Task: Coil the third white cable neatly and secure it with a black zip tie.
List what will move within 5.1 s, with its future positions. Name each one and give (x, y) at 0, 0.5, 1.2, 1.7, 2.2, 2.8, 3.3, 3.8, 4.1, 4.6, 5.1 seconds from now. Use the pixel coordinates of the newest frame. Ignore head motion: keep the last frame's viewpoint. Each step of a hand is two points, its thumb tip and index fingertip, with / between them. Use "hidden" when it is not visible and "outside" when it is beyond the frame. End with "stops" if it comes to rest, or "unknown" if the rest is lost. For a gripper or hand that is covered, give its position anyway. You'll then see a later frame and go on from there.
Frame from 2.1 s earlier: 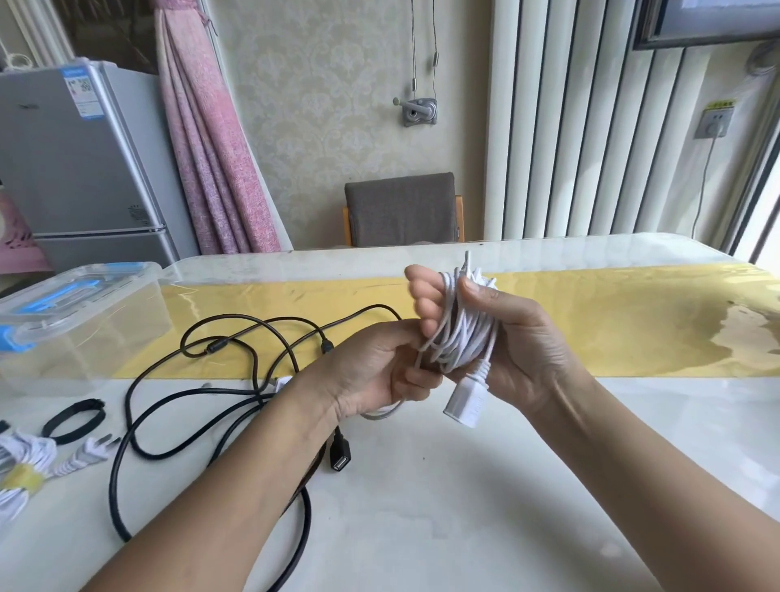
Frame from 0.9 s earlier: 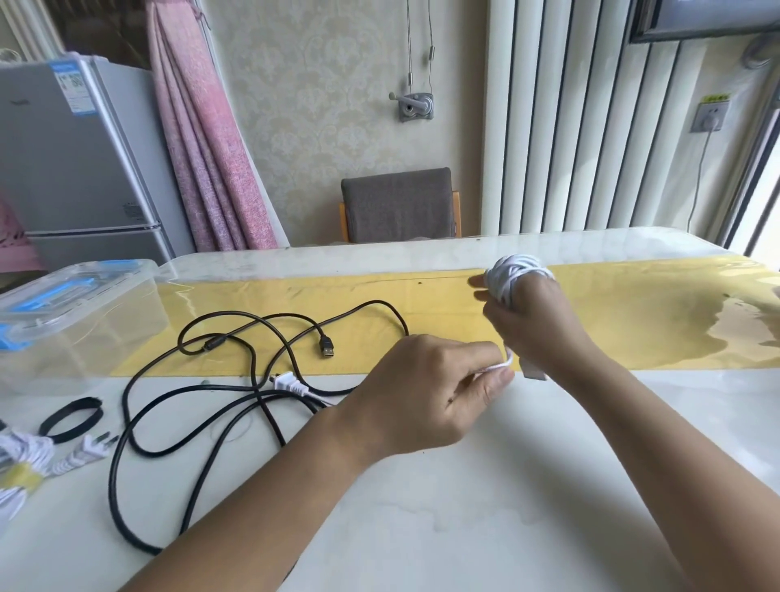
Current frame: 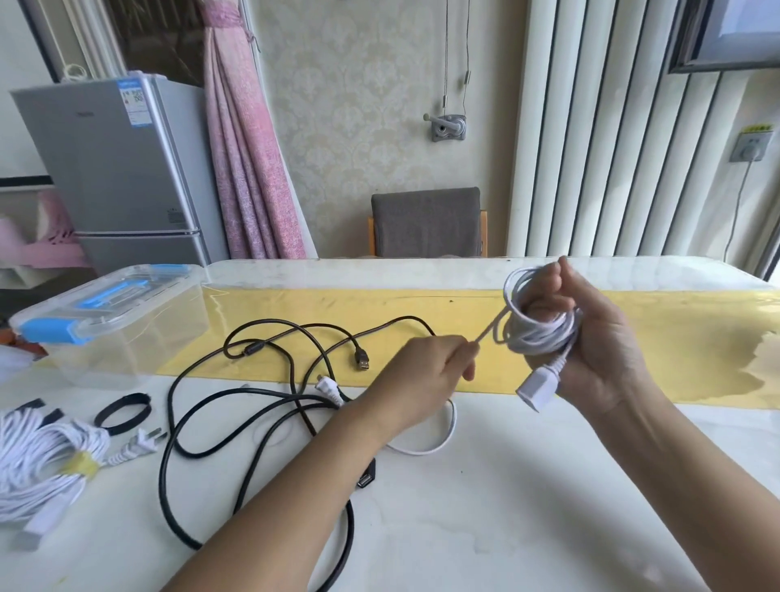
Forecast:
white extension cable: (536, 327) (554, 321) (520, 417) (607, 311) (571, 318) (503, 389) (505, 369) (513, 371) (514, 377) (479, 360) (439, 332)
left hand: (476, 346)/(470, 381) (524, 374)/(508, 399) (403, 274)/(380, 333) (484, 337)/(446, 385) (530, 368)/(488, 395) (484, 323)/(463, 379) (491, 313)/(477, 339) (504, 378)/(509, 367) (510, 377)/(516, 382) (472, 339)/(481, 345) (443, 331)/(453, 342)
right hand: (555, 265)/(544, 270) (542, 273)/(529, 269) (495, 394)/(494, 443) (610, 234)/(594, 271) (561, 279)/(537, 282) (461, 345)/(476, 407) (497, 327)/(512, 361) (513, 355)/(517, 373) (516, 370)/(521, 384) (480, 375)/(466, 364) (450, 336)/(454, 311)

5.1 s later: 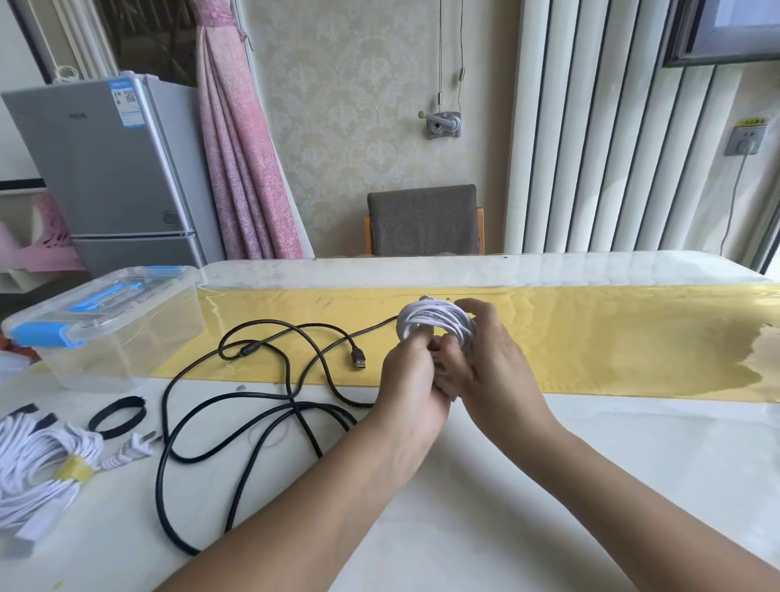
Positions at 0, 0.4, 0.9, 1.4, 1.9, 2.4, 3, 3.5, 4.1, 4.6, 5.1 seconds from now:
white extension cable: (435, 330) (458, 317) (431, 317) (419, 316) (256, 282) outside (23, 353) (253, 303) (325, 303) (328, 308) (337, 311)
black cable tie strap: (117, 416) (117, 416) (117, 416) (117, 416) (117, 416) (117, 416) (120, 365) (294, 301) (329, 308) (351, 322) (357, 335)
left hand: (439, 329)/(449, 340) (494, 307)/(476, 308) (457, 292)/(453, 300) (440, 292)/(462, 288) (260, 258)/(274, 260) (14, 304)/(20, 313) (34, 312)/(51, 310) (269, 275)/(272, 291) (334, 274)/(345, 289) (327, 291)/(338, 294) (344, 294)/(340, 288)
right hand: (446, 334)/(450, 309) (479, 319)/(451, 333) (450, 322)/(453, 364) (441, 317)/(449, 401) (412, 350)/(420, 425) (216, 354)/(186, 360) (139, 367)/(139, 372) (281, 277)/(280, 290) (340, 310)/(336, 303) (359, 321)/(367, 323) (360, 331)/(366, 329)

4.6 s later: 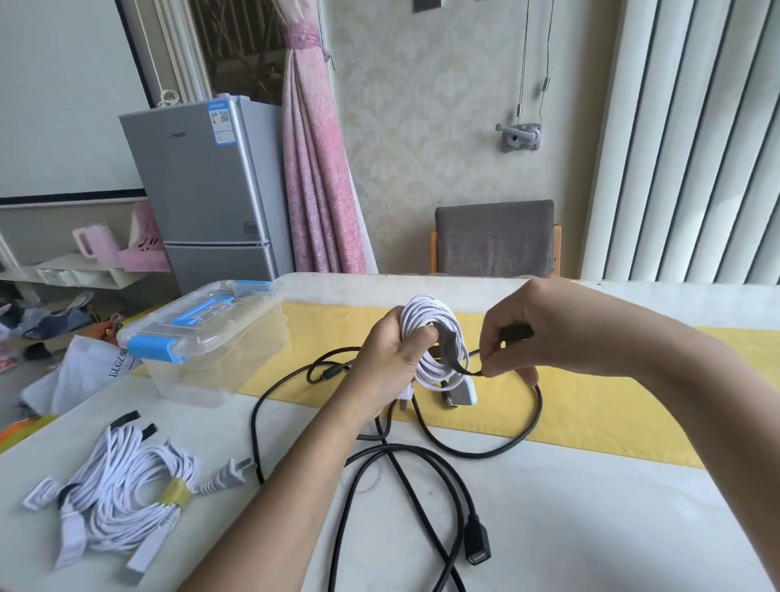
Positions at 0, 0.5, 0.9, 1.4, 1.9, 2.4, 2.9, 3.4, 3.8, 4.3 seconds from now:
white extension cable: (433, 344) (445, 350) (445, 348) (433, 336) (438, 336) (431, 330) (439, 343) (434, 341) (437, 330) (422, 319)
black cable tie strap: (473, 370) (485, 389) (466, 355) (453, 366) (455, 339) (470, 346) (476, 342) (462, 343) (461, 329) (470, 327)
left hand: (438, 329)/(439, 327) (463, 337)/(442, 321) (455, 332)/(441, 323) (438, 319)/(430, 315) (446, 317)/(435, 311) (441, 317)/(436, 306) (442, 338)/(443, 323) (429, 333)/(437, 326) (438, 329)/(450, 313) (425, 324)/(428, 298)
right hand: (481, 369)/(491, 373) (486, 383)/(494, 382) (470, 352)/(492, 345) (465, 379)/(478, 366) (452, 343)/(475, 335) (449, 374)/(462, 368) (452, 361)/(472, 334) (438, 344)/(461, 334) (444, 332)/(469, 309) (436, 311)/(458, 308)

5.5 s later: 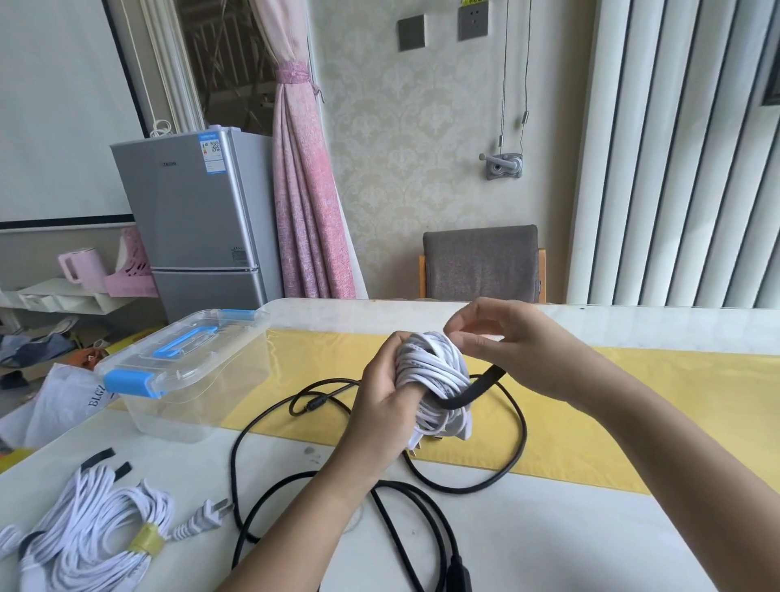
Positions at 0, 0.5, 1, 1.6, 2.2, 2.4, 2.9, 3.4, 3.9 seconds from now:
white extension cable: (434, 381) (428, 380) (429, 377) (435, 383) (441, 410) (445, 408) (435, 399) (424, 404) (435, 413)
black cable tie strap: (473, 391) (470, 385) (468, 389) (476, 397) (462, 399) (471, 399) (459, 370) (455, 364) (449, 346)
left hand: (427, 376)/(442, 363) (412, 375)/(424, 354) (407, 381)/(429, 342) (418, 387)/(433, 349) (440, 392)/(464, 373) (446, 396)/(471, 360) (442, 386)/(460, 336) (431, 388)/(452, 358) (430, 392)/(454, 361)
right hand: (448, 339)/(450, 347) (455, 327)/(456, 355) (442, 336)/(435, 354) (442, 339)/(432, 353) (445, 329)/(459, 335) (455, 324)/(464, 325) (453, 327)/(465, 339) (451, 374)/(465, 373) (447, 331)/(460, 336)

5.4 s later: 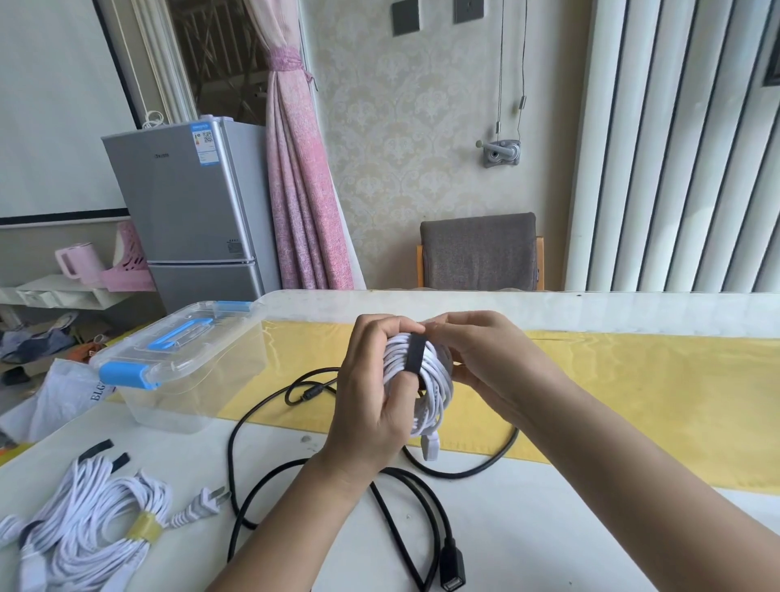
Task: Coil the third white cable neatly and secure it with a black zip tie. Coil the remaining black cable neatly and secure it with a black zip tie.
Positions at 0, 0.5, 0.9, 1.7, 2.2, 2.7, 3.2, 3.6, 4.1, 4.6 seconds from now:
white extension cable: (419, 381) (411, 385) (393, 390) (392, 387) (404, 401) (403, 399) (403, 398) (316, 346) (170, 296) (251, 397)
black cable tie strap: (416, 353) (402, 349) (378, 348) (385, 348) (395, 366) (392, 359) (334, 331) (288, 309) hidden hidden
black USB extension cable: (380, 471) (380, 471) (380, 471) (380, 471) (380, 471) (380, 471) (380, 471) (380, 471) (366, 480) (402, 464)
left hand: (399, 365)/(415, 330) (400, 352)/(412, 340) (388, 343)/(402, 343) (399, 338)/(418, 346) (407, 339)/(417, 367) (400, 333)/(425, 354) (404, 317)/(421, 323) (297, 287)/(310, 285) (162, 227)/(172, 232) (276, 385)/(277, 378)
right hand: (416, 333)/(411, 346) (414, 329)/(418, 373) (387, 378)/(390, 343) (417, 372)/(417, 380) (413, 343)/(415, 345) (407, 336)/(400, 342) (414, 332)/(397, 312) (491, 492)/(423, 498) (463, 527)/(453, 527) outside/(766, 334)

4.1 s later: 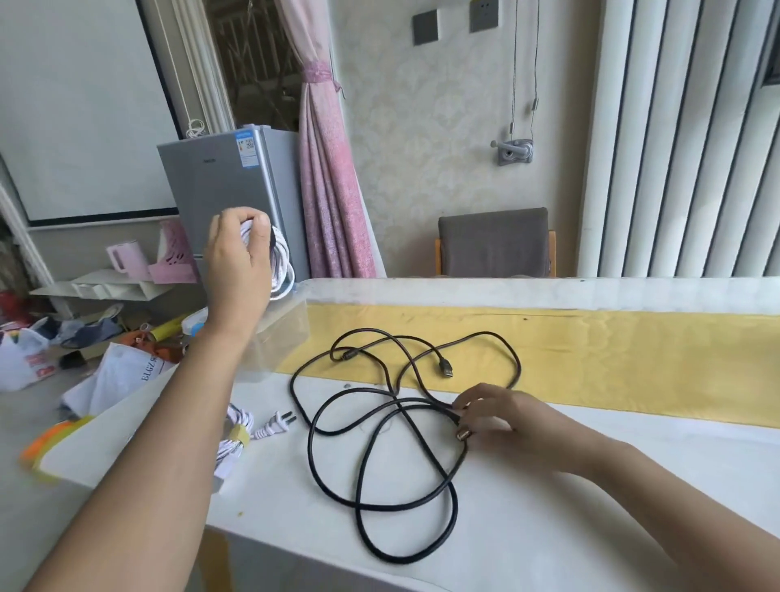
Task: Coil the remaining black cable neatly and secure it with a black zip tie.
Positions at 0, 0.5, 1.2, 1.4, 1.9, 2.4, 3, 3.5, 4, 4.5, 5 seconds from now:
white extension cable: (273, 261) (310, 347) (324, 367) stops
black USB extension cable: (396, 409) (423, 397) (442, 392) (451, 389) (432, 387) (432, 390) (442, 386) (438, 392) (423, 391) (450, 394) (419, 388)
left hand: (257, 217)/(259, 222) (322, 345)/(322, 340) (674, 368)/(677, 389) (619, 301)/(618, 342) (564, 308)/(535, 343) (577, 303)/(577, 343) (609, 368)/(604, 356) (603, 361)/(610, 388) (621, 400)/(620, 416) (494, 289)/(484, 311) (519, 316)/(515, 343)
right hand: (469, 437)/(462, 438) (735, 280)/(698, 294) (634, 283)/(641, 277) (696, 257)/(675, 261) (559, 339)/(525, 362) (603, 287)/(579, 271) (636, 270)/(624, 316) (667, 264)/(620, 275) (580, 330)/(575, 331) (565, 359)/(572, 419) (581, 324)/(523, 312)

